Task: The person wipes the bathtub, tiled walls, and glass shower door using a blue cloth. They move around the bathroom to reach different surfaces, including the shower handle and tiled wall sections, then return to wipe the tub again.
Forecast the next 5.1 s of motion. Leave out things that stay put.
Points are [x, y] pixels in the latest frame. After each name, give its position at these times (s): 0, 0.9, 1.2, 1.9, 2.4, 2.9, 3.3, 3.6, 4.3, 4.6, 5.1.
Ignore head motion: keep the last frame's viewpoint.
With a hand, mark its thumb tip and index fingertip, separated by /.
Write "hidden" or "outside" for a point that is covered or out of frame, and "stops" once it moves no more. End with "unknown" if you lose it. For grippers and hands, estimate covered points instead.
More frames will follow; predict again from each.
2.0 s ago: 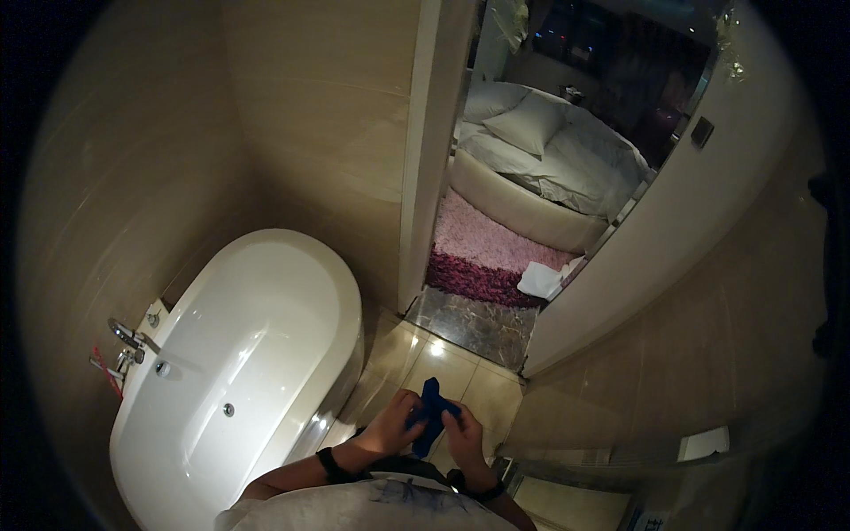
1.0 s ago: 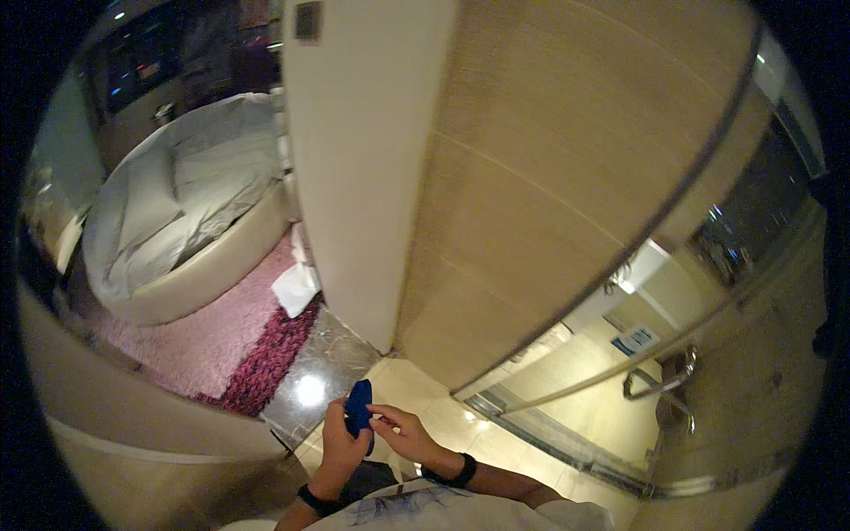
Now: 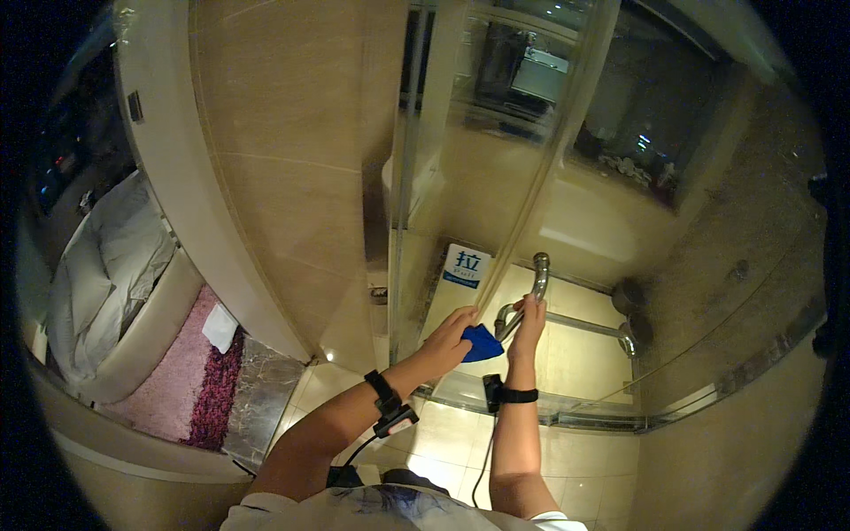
blue cloth: [481, 344] [515, 510] outside [566, 508] [620, 494] [665, 423] [721, 414] [724, 409] [711, 430] [735, 396] [699, 383]
glass shower door with chrome handle: [614, 255] [708, 417] [692, 456] [690, 450] [687, 448] [706, 423] stops
left hand: [465, 342]/[476, 324] [514, 505]/[539, 500] outside [564, 510]/[577, 510] [616, 483]/[635, 490] [661, 414]/[680, 409] [701, 413]/[720, 405] [707, 412]/[721, 404] [691, 430]/[710, 421] [718, 395]/[732, 393] [687, 383]/[700, 382]
right hand: [528, 296]/[524, 302] [607, 514]/[606, 497] outside outside outside [658, 433]/[678, 426] [722, 428]/[736, 433] [720, 426]/[733, 414] [693, 445]/[717, 432] [723, 409]/[743, 400] [693, 398]/[705, 383]

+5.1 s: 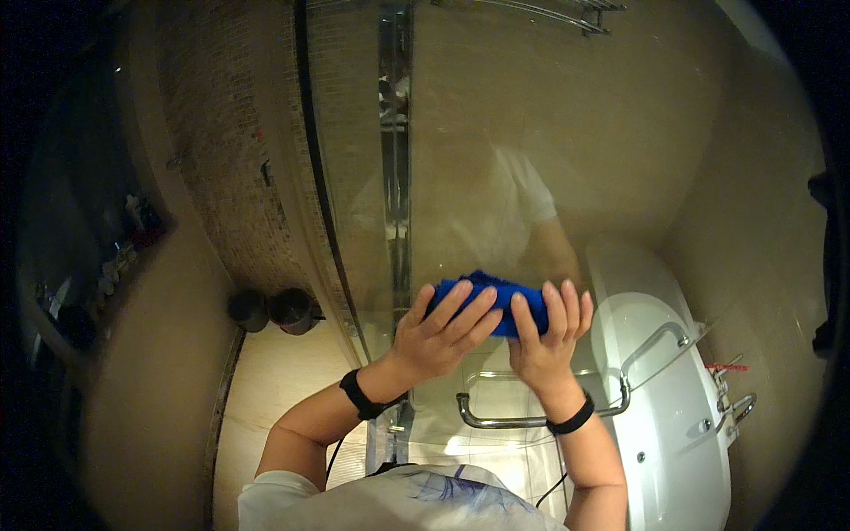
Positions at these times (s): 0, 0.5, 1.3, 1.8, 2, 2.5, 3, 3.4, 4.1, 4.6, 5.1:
blue cloth: [494, 304] [453, 283] [430, 362] [445, 316] [448, 364] [522, 282] [561, 306] [567, 353] [622, 325] [683, 274] [678, 307]
left hand: [479, 325]/[499, 306] [428, 307]/[447, 292] [414, 371]/[426, 363] [414, 330]/[431, 323] [428, 371]/[439, 370] [488, 304]/[508, 290] [530, 326]/[552, 311] [548, 369]/[564, 359] [606, 341]/[624, 332] [661, 297]/[677, 282] [659, 330]/[675, 313]
right hand: [516, 319]/[508, 295] [480, 311]/[469, 288] [448, 376]/[438, 368] [468, 340]/[459, 324] [468, 376]/[456, 366] [550, 312]/[545, 291] [581, 330]/[582, 315] [578, 365]/[581, 358] [625, 347]/[637, 331] [683, 305]/[698, 285] [679, 331]/[694, 316]

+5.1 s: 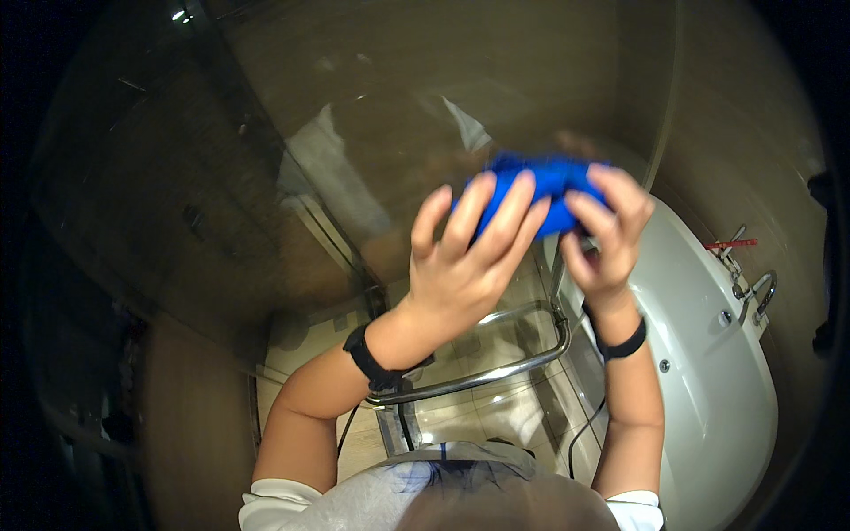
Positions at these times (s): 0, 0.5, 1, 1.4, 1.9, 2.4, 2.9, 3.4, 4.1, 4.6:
blue cloth: [538, 194] [580, 235] [544, 247] [585, 260] [556, 282] [517, 325] [483, 297] [396, 269] [298, 253] [317, 291]
left hand: [509, 243]/[526, 207] [562, 263]/[580, 236] [524, 272]/[539, 253] [562, 283]/[578, 264] [529, 304]/[546, 289] [499, 343]/[509, 327] [458, 322]/[470, 308] [370, 301]/[377, 286] [295, 283]/[286, 246] [314, 304]/[307, 282]
right hand: [571, 229]/[575, 201] [594, 250]/[599, 234] [558, 273]/[559, 253] [592, 278]/[597, 266] [568, 297]/[571, 285] [524, 336]/[526, 329] [497, 310]/[497, 301] [428, 286]/[413, 276] [318, 274]/[323, 222] [341, 294]/[312, 284]

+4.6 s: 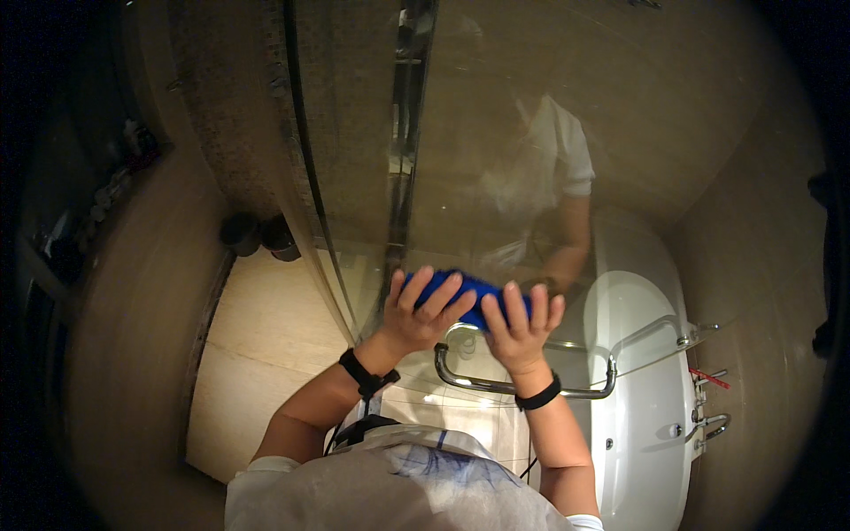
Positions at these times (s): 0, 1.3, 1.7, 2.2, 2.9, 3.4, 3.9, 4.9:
blue cloth: [473, 300] [408, 322] [413, 347] [451, 371] [461, 375] [544, 384] [574, 389] [444, 364]
left hand: [455, 305]/[475, 291] [382, 323]/[401, 317] [392, 357]/[409, 347] [431, 382]/[450, 362] [438, 386]/[452, 367] [522, 399]/[538, 376] [555, 402]/[569, 380] [433, 386]/[434, 366]
right hand: [489, 310]/[478, 295] [424, 335]/[409, 324] [425, 361]/[422, 348] [459, 392]/[463, 376] [444, 391]/[461, 365] [528, 399]/[544, 376] [560, 397]/[579, 380] [451, 380]/[447, 359]

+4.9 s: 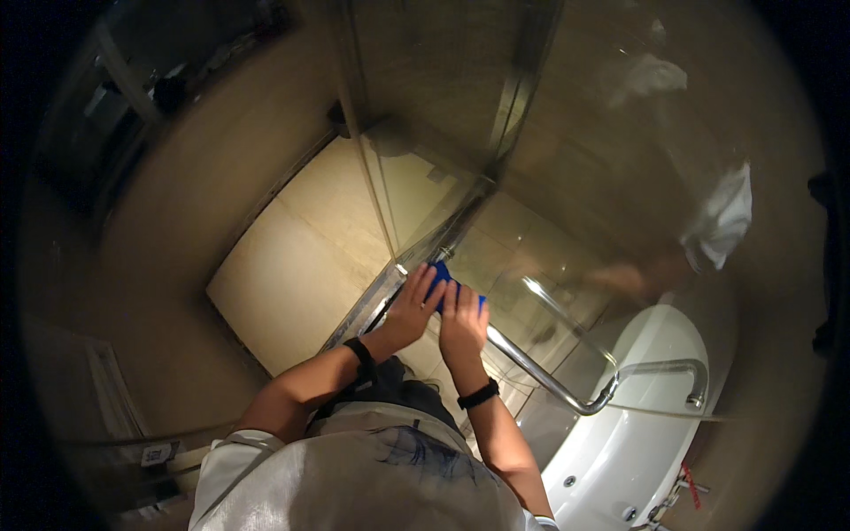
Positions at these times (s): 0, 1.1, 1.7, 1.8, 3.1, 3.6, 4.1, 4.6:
blue cloth: [449, 288] [436, 275] [322, 277] [317, 276] [270, 234] [301, 160] [331, 127] [393, 85]
glass shower door with chrome handle: [571, 252] [571, 252] [506, 198] [497, 198] [384, 118] stops
left hand: [428, 306]/[438, 284] [419, 288]/[423, 265] [323, 274]/[322, 254] [317, 272]/[316, 252] [260, 232]/[258, 214] [293, 156]/[293, 141] [319, 120]/[322, 115] [390, 84]/[401, 70]
right hand: [446, 308]/[453, 283] [434, 282]/[431, 263] [337, 277]/[336, 273] [329, 278]/[329, 273] [278, 222]/[279, 223] [313, 154]/[314, 159] [334, 146]/[349, 139] [387, 95]/[405, 86]

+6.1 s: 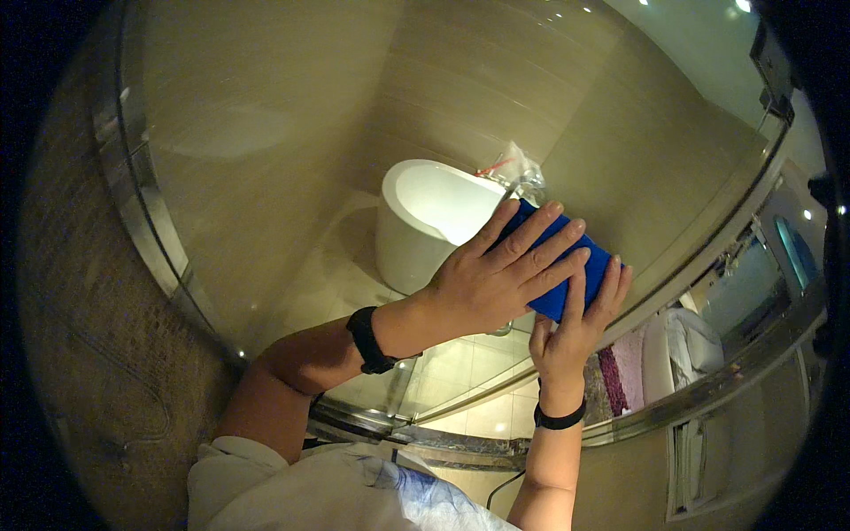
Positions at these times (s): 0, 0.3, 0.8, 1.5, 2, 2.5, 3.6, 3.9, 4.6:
blue cloth: [558, 263] [498, 318] [489, 285] [409, 289] [399, 234] [353, 253] [358, 316] [383, 226] [287, 193]
left hand: [531, 299]/[566, 261] [491, 345]/[517, 308] [479, 315]/[497, 279] [402, 306]/[419, 278] [390, 268]/[399, 227] [348, 295]/[350, 247] [356, 325]/[350, 302] [366, 260]/[367, 226] [276, 232]/[276, 195]
right hand: [548, 305]/[567, 269] [478, 345]/[513, 310] [465, 317]/[495, 282] [394, 315]/[413, 287] [373, 286]/[404, 239] [349, 296]/[362, 258] [353, 328]/[352, 312] [365, 269]/[377, 240] [270, 234]/[283, 201]

